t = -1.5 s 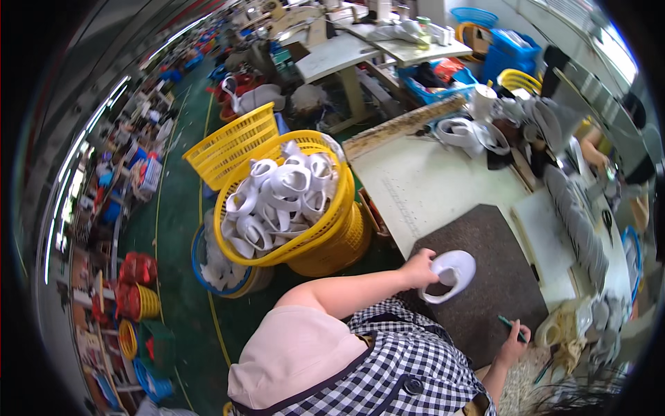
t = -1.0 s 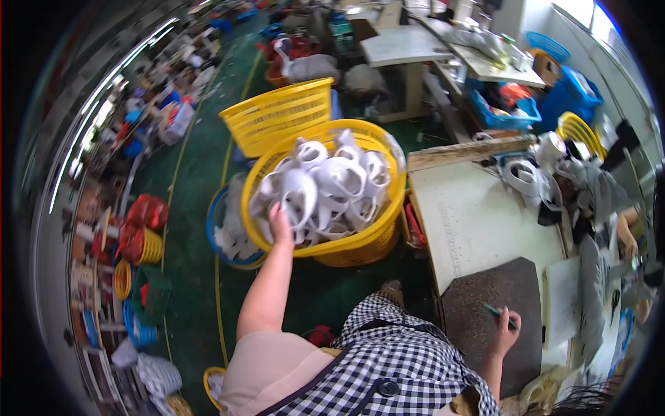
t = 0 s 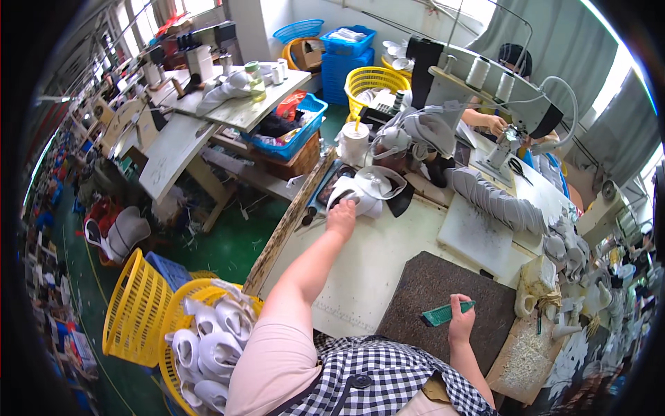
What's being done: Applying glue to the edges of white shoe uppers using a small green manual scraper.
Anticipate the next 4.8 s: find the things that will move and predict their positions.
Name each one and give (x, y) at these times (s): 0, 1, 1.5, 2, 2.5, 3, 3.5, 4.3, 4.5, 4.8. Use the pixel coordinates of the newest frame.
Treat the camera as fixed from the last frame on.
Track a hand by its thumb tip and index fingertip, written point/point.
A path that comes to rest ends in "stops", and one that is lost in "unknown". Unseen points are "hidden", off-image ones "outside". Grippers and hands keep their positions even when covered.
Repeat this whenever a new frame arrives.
small green scraper: (445, 313) (425, 277) (447, 310) (446, 327) (450, 339) (455, 325) (472, 338) (474, 339) (486, 344) (533, 324)
white shoe upper: (356, 193) (424, 251) (435, 286) (434, 304) (419, 326) (435, 337) (459, 337) (473, 309) (450, 299) (444, 302)
white shoe upper: (346, 194) (365, 299) (330, 270) (336, 274) stops
left hand: (358, 209)/(351, 200) (353, 322)/(356, 301) (371, 293)/(367, 286) (395, 313)/(411, 313) (398, 315)/(410, 324) (421, 342)/(423, 337) (448, 325)/(445, 328) (465, 313)/(463, 298) (444, 299)/(440, 289) (429, 304)/(429, 299)
right hand: (453, 298)/(453, 298) (439, 241)/(436, 247) (464, 275)/(453, 268) (464, 291)/(455, 280) (414, 360)/(398, 355) (450, 329)/(462, 319) (466, 340)/(478, 328) (470, 340)/(469, 331) (496, 327)/(486, 327) (539, 321)/(535, 317)

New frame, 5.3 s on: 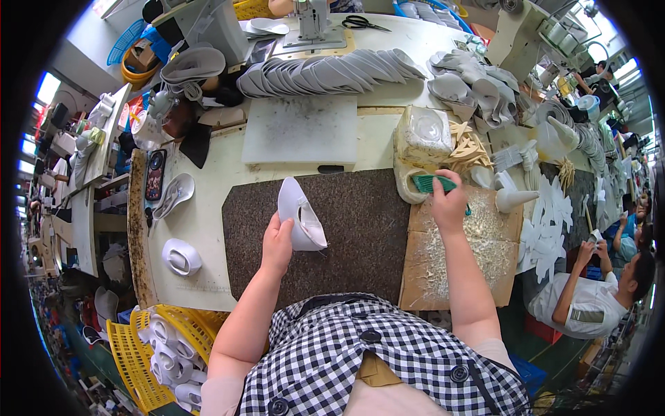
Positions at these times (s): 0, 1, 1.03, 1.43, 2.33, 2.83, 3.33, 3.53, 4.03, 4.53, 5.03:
small green scraper: (432, 184) (330, 239) (327, 234) (327, 233) (325, 233) (365, 241) (438, 182) (435, 180) (320, 236) (320, 261) (316, 262)
white shoe upper: (300, 215) (304, 222) (305, 223) (311, 209) (298, 244) (304, 239) (303, 240) (302, 245) (306, 248) stops
left hand: (288, 218)/(291, 208) (294, 229)/(300, 220) (295, 229)/(300, 220) (308, 215)/(308, 207) (297, 272)/(289, 266) (280, 255)/(280, 247) (292, 256)/(275, 250) (292, 256)/(277, 252) (286, 252)/(288, 250) stops
right hand: (437, 180)/(439, 174) (335, 229)/(335, 222) (336, 226)/(335, 219) (332, 233)/(326, 223) (323, 236)/(323, 228) (368, 235)/(367, 228) (441, 178)/(444, 173) (438, 176)/(441, 172) (324, 229)/(326, 223) (333, 258)/(317, 259) (325, 257)/(313, 261)

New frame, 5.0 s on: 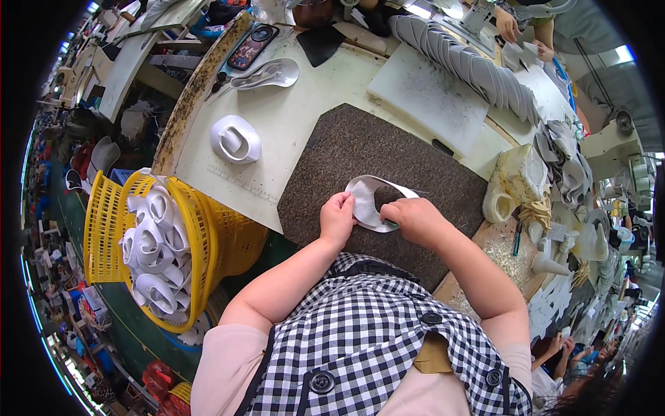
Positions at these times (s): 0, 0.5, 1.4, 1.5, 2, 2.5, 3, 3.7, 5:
small green scraper: (389, 220) (471, 210) (486, 222) (459, 207) (425, 237) (425, 209) (401, 212) (375, 176) (514, 218)
white shoe upper: (376, 203) (387, 199) (400, 207) (403, 209) (406, 194) (373, 178) (366, 190) (362, 203) (387, 206)
left hand: (351, 196)/(355, 195) (388, 180)/(386, 184) (383, 205)/(388, 192) (388, 207)/(392, 193) (385, 167)/(406, 177) (352, 171)/(369, 163) (335, 196)/(358, 194) (339, 201)/(355, 197) (367, 198)/(382, 196)
right hand: (399, 221)/(386, 218) (482, 212)/(482, 207) (494, 215)/(496, 212) (471, 202)/(473, 197) (430, 252)/(427, 245) (433, 210)/(439, 205) (410, 209)/(415, 202) (376, 171)/(383, 165) (517, 213)/(518, 213)

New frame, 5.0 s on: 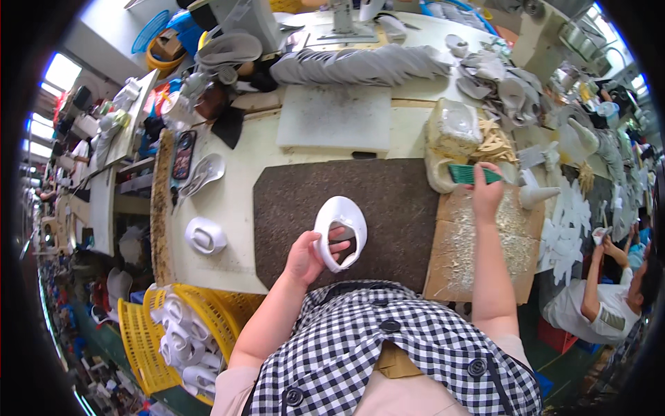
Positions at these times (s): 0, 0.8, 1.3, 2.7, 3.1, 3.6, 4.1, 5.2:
small green scraper: (472, 175) (381, 218) (377, 232) (382, 224) (468, 210) (505, 214) (501, 245) (487, 228)
white shoe upper: (341, 233) (335, 235) (320, 211) (337, 236) (335, 230) (349, 227) (349, 215) (357, 219)
left hand: (317, 236)/(335, 226) (309, 242)/(331, 227) (287, 223)/(297, 226) (310, 247)/(330, 214) (299, 244)/(320, 216) (307, 240)/(327, 214) (312, 233)/(328, 207) (322, 234)/(333, 209)
right hand: (472, 168)/(474, 167) (382, 211)/(386, 211) (387, 222)/(389, 217) (378, 230)/(376, 218) (454, 212)/(455, 211) (499, 214)/(501, 217) (488, 236)/(490, 228) (479, 231)/(480, 225)

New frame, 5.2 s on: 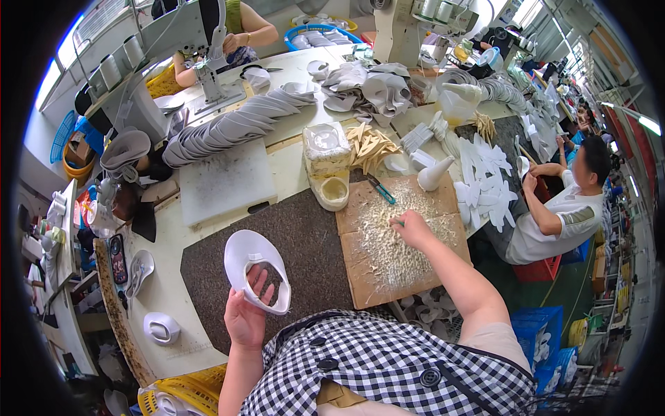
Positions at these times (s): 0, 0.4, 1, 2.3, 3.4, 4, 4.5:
small green scraper: (400, 223) (409, 245) (308, 312) (195, 408) (195, 353) (260, 344) (307, 319)
white shoe upper: (257, 270) (259, 266) (263, 291) outside stops
white shoe upper: (161, 328) (161, 328) (161, 328) (161, 328) (162, 347) (220, 326) (242, 293)
left hand: (239, 294)/(243, 269) (241, 286)/(247, 263) (245, 306)/(250, 289) outside (170, 381)/(155, 377) (193, 313)/(192, 312) (247, 308)/(232, 288)
right hand: (394, 229)/(393, 224) (392, 243)/(389, 237) (304, 322)/(299, 316) (199, 410)/(176, 411) (171, 345)/(175, 341) (247, 353)/(239, 343) (308, 318)/(289, 317)

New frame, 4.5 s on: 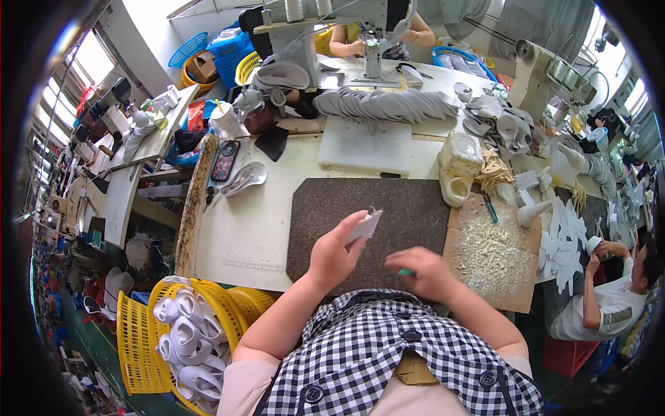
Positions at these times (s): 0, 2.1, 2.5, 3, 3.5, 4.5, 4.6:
small green scraper: (405, 272) (422, 252) (399, 234) (435, 246) (440, 246) (377, 216) (371, 216)
white shoe upper: (363, 226) (389, 246) (393, 250) (384, 246) (404, 251) (373, 236) (370, 235)
left hand: (362, 238)/(361, 214) (381, 236)/(375, 235) (388, 243)/(390, 245) (362, 227)/(366, 220) (383, 227)/(388, 222) (360, 224)/(358, 223) (355, 226)/(354, 224)
right hand: (405, 274)/(392, 263) (421, 261)/(426, 248) (399, 237)/(407, 227) (404, 238)/(406, 234) (407, 237)/(412, 224) (376, 225)/(375, 208) (372, 225)/(369, 209)

